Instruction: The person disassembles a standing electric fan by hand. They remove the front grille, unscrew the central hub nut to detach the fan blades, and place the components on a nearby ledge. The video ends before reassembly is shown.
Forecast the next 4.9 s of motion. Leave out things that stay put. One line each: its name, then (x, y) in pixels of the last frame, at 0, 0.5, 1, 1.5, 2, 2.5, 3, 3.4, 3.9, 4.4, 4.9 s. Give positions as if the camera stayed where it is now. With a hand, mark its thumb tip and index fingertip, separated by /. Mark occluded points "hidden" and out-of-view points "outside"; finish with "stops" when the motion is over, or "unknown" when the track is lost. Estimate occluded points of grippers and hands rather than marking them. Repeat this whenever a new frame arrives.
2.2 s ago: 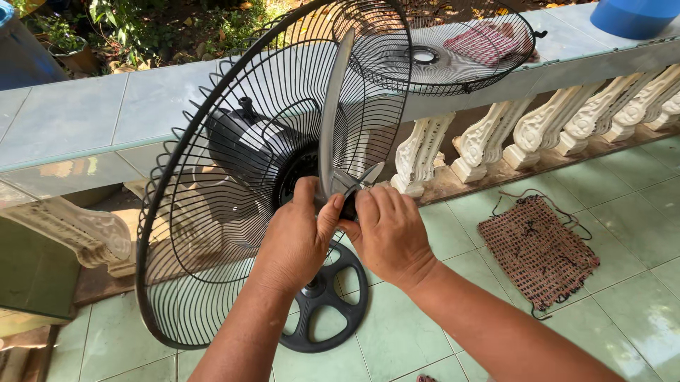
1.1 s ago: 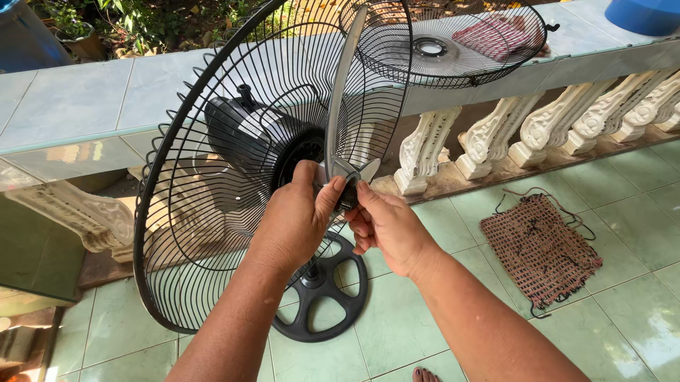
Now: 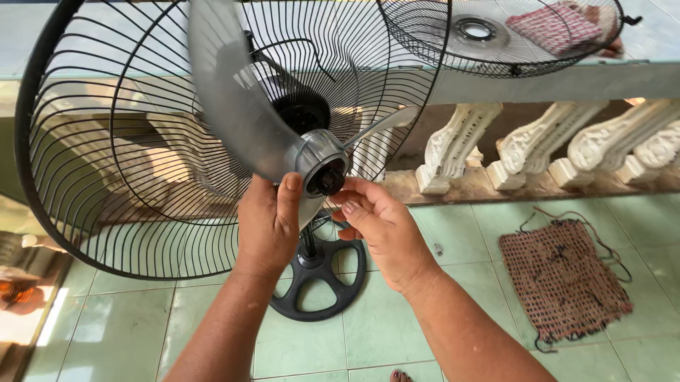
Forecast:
translucent grey three-blade fan propeller: (319, 159) (305, 159) (304, 159) (306, 160) (307, 161) (311, 162) (309, 164) (315, 161) stops
left hand: (296, 173)/(291, 162) (269, 195)/(301, 180) (290, 200)/(326, 174) (314, 191)/(356, 179) (325, 192)/(361, 193) (321, 193)/(363, 181) (325, 197)/(363, 187) (325, 196)/(362, 188) (313, 199)/(350, 186) (318, 194)/(353, 183) (320, 194)/(356, 184)
right hand: (349, 204)/(336, 187) (348, 208)/(343, 172) (349, 211)/(344, 170) (341, 219)/(339, 170) (337, 220)/(332, 173) (339, 219)/(330, 172) (353, 220)/(330, 178) (350, 219)/(323, 184) (355, 218)/(327, 184) (357, 221)/(323, 191) (354, 222)/(318, 193)

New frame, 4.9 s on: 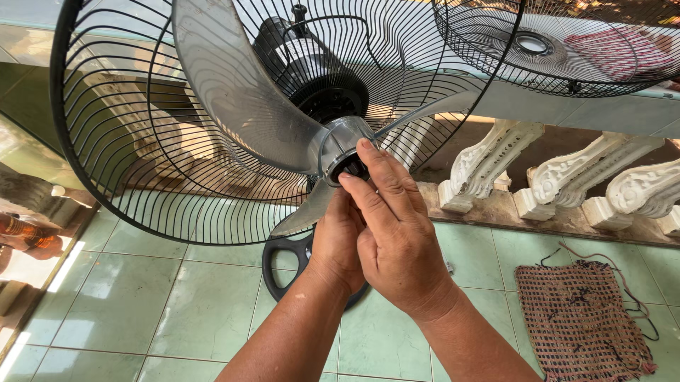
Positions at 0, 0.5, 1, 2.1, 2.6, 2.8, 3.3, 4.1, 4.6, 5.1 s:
translucent grey three-blade fan propeller: (345, 149) (345, 148) (343, 147) (341, 147) (345, 146) (344, 144) (335, 150) (341, 150) (351, 145) (359, 138)
black hub nut: (353, 170) (354, 167) (352, 167) (357, 166) (367, 167) (368, 167) (365, 175) (371, 172) (371, 175) (380, 179)
black standing fan with rear grille: (321, 98) (321, 98) (321, 98) (321, 98) (310, 93) (303, 91) (290, 94) (294, 94) (302, 86) (307, 78)
left hand: (344, 183)/(382, 179) (343, 181)/(382, 177) (333, 181)/(372, 173) (314, 175)/(314, 158) (310, 156)/(309, 133) (317, 156)/(315, 140) (318, 163)/(323, 152) (327, 156)/(328, 144) (342, 143)/(340, 149) (344, 146)/(346, 151)
right hand: (376, 216)/(346, 178) (370, 212)/(341, 175) (376, 197)/(357, 155) (362, 178)/(374, 163) (363, 158)/(355, 191) (359, 159)/(360, 192) (351, 171)/(364, 200) (346, 178)/(366, 200) (353, 179)/(376, 157) (365, 179)/(387, 167)

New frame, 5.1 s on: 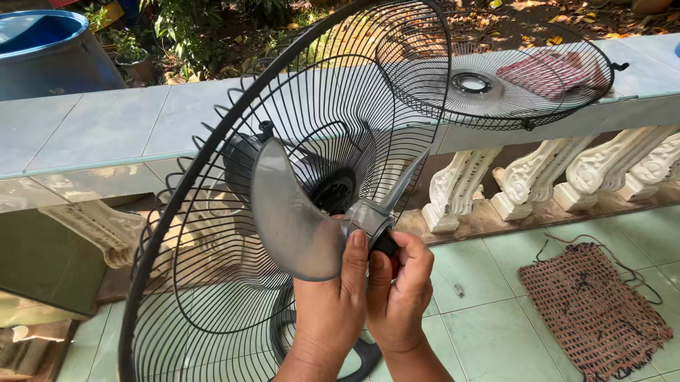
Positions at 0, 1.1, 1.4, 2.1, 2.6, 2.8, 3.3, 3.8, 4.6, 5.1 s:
black standing fan with rear grille: (310, 186) (308, 192) (309, 196) (309, 196) (299, 200) (300, 201) (306, 197) (313, 201) (299, 200) (306, 198)
left hand: (358, 235)/(359, 236) (362, 236)/(361, 225) (361, 234)/(362, 223) (362, 242)/(360, 226) (358, 246)/(352, 228) (363, 257)/(355, 227) (363, 256)/(362, 224) (373, 251)/(365, 225) (362, 256)/(348, 228) (366, 248)/(353, 224)
right hand: (380, 254)/(397, 237) (396, 240)/(395, 237) (395, 242)/(399, 238) (399, 244)/(398, 251) (403, 226)/(371, 248) (399, 225)/(374, 241) (389, 236)/(370, 260) (414, 227)/(406, 247) (401, 222)/(379, 252) (412, 229)/(393, 259)

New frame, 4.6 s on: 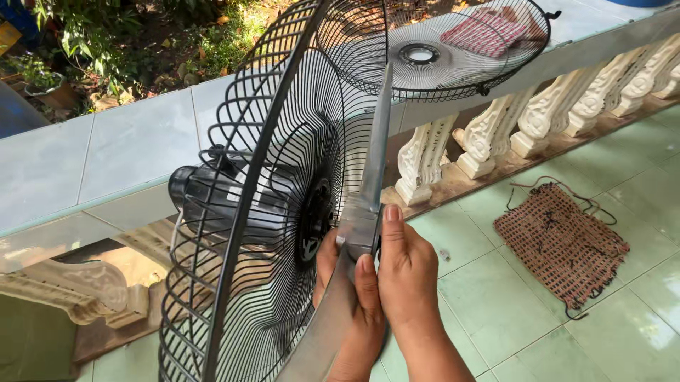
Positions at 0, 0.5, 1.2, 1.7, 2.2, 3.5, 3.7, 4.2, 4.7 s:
black hub nut: (388, 230) (386, 231) (393, 229) (392, 233) (388, 233) (378, 239) (377, 239) (374, 239) (370, 237)
black standing fan with rear grille: (282, 214) (290, 208) (299, 206) (304, 206) (294, 199) (298, 206) stops
left hand: (361, 258)/(338, 231) (364, 248)/(342, 224) (361, 244)/(351, 222) (363, 245)/(350, 219) (359, 244)/(353, 225) (351, 247)/(346, 232) (350, 247)/(344, 235) (348, 244)/(345, 239) (344, 242)/(340, 236)
right hand: (393, 213)/(375, 247) (406, 219)/(391, 252) (389, 243)/(394, 211) (394, 232)/(397, 229) (390, 250)/(406, 223) (380, 248)/(386, 232) (375, 255)/(384, 237) (379, 247)/(379, 237) (384, 257)/(373, 238)

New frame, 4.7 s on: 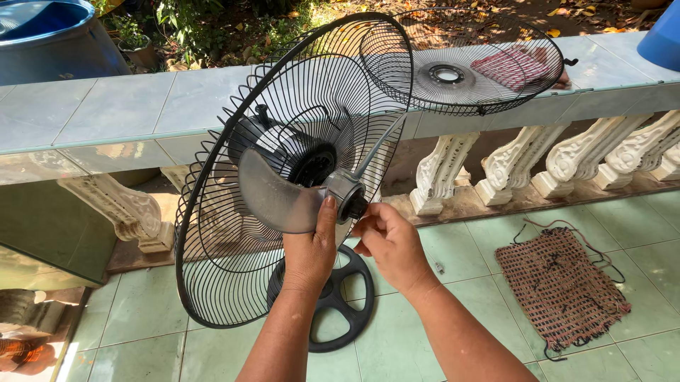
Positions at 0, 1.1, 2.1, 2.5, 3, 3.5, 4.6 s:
translucent grey three-blade fan propeller: (342, 193) (342, 192) (327, 200) (326, 200) (329, 198) stops
black hub nut: (357, 207) (359, 205) (365, 238) (359, 232) (363, 227) (363, 229) (360, 242)
left hand: (330, 199)/(330, 196) (329, 197)/(332, 196) (307, 203)/(311, 190) (307, 200)/(310, 186) (316, 202)/(320, 191) (310, 209)/(317, 195) (322, 217)/(304, 204)
right hand: (364, 225)/(359, 209) (376, 222)/(359, 203) (359, 210)/(351, 217) (348, 206)/(343, 215) (350, 204)/(345, 209) (349, 214)/(342, 201) (343, 222)/(338, 228)

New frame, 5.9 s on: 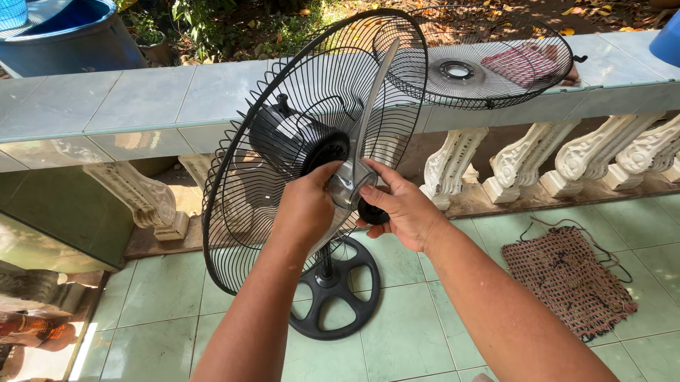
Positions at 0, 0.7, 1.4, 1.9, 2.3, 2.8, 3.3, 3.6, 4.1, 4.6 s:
translucent grey three-blade fan propeller: (351, 184) (354, 181) (390, 196) (440, 181) (494, 162) (532, 119) (502, 127) (513, 159) (520, 160) (597, 150)
black hub nut: (373, 210) (362, 215) (405, 221) (453, 207) (501, 191) (581, 183) (546, 175) (519, 188) (517, 191) (591, 166)
left hand: (322, 191)/(336, 161) (333, 188)/(346, 167) (340, 204)/(344, 163) (383, 208)/(366, 182) (423, 227)/(432, 213) (475, 200)/(480, 187) (449, 199)/(454, 185) (426, 216)/(441, 188) (441, 219)/(456, 175) (483, 208)/(510, 153)
right hand: (362, 188)/(361, 163) (336, 191)/(352, 169) (376, 208)/(392, 180) (427, 187)/(448, 164) (476, 165)/(514, 130) (593, 137)/(567, 150) (567, 141)/(535, 153) (547, 156)/(512, 159) (555, 161)/(523, 158) (639, 138)/(612, 132)

